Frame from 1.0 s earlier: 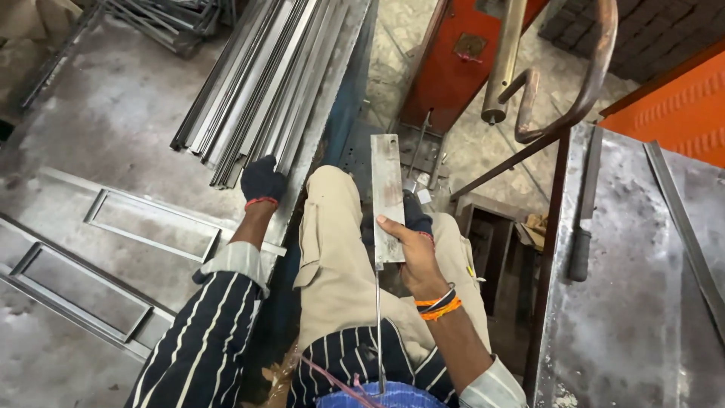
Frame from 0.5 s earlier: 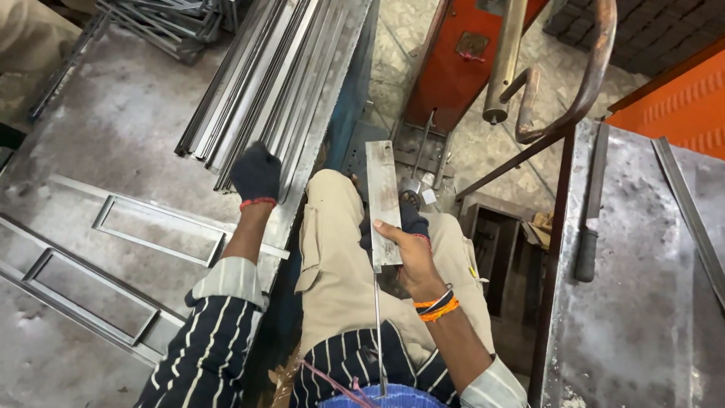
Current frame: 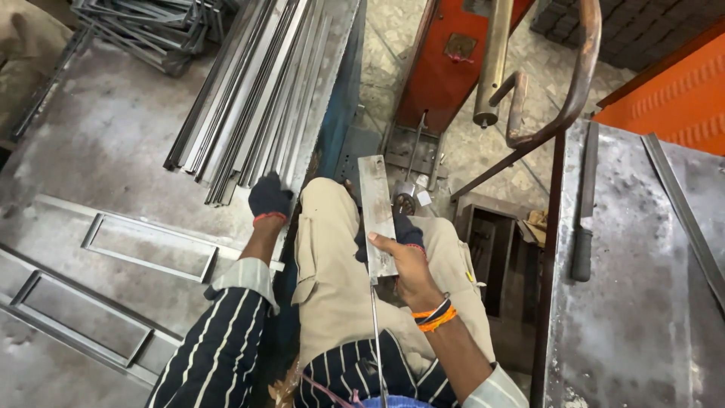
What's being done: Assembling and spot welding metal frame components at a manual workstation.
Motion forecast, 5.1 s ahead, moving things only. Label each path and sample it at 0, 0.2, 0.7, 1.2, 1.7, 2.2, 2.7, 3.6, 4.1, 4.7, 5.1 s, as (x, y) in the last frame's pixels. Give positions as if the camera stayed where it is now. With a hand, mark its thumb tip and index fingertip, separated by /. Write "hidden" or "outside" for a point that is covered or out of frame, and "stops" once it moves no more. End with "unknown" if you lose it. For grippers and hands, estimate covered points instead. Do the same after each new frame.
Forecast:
flat rectangular metal jig plate: (377, 215) (376, 214) (378, 215) (381, 218) (383, 217) (376, 218) (373, 180) (397, 131) (356, 164) (284, 190) (296, 190)
long metal channel strip: hidden (299, 100) (299, 95) (301, 91) (298, 90) (306, 114) (348, 103) (394, 140) (349, 174) (286, 206) (300, 205)
left hand: (292, 189)/(274, 179) (280, 180)/(271, 180) (285, 179)/(276, 173) (273, 175)/(260, 163) (272, 175)/(268, 174) (303, 193)/(287, 173) (349, 153)/(358, 159) (366, 122)/(377, 119) (329, 126)/(344, 131) (190, 220)/(194, 209) (158, 250)/(159, 253)
right hand: (374, 237)/(367, 236) (373, 235)/(366, 235) (374, 235)/(366, 233) (377, 236)/(371, 231) (377, 237)/(373, 235) (373, 241)/(367, 240) (373, 200)/(374, 204) (400, 152)/(403, 171) (377, 201)/(361, 213) (316, 216)/(307, 246) (327, 215)/(317, 241)

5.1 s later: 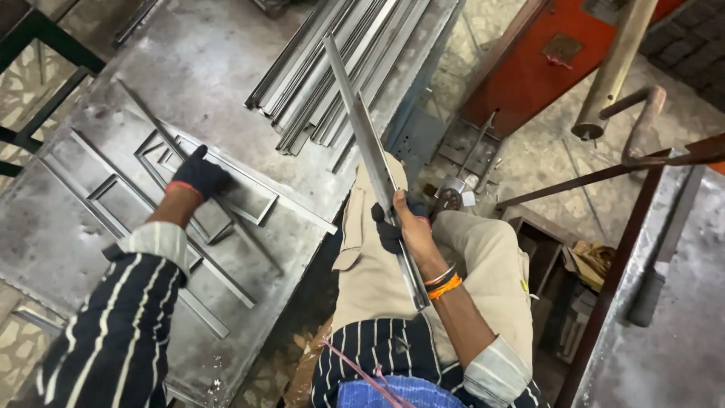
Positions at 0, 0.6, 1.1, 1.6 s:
flat rectangular metal jig plate: (377, 159) (406, 150) (466, 155) (600, 213)
long metal channel strip: (377, 175) (402, 166) (455, 174) (582, 220)
rectangular metal frame with long rail: (190, 187) (333, 105) (443, 142) (640, 207)
left hand: (224, 183)/(223, 186) (320, 60)/(317, 24) (419, 92)/(425, 58) (572, 166)/(578, 141)
right hand: (402, 191)/(383, 214) (425, 198)/(395, 203) (464, 218)/(441, 238) (568, 286)/(527, 286)

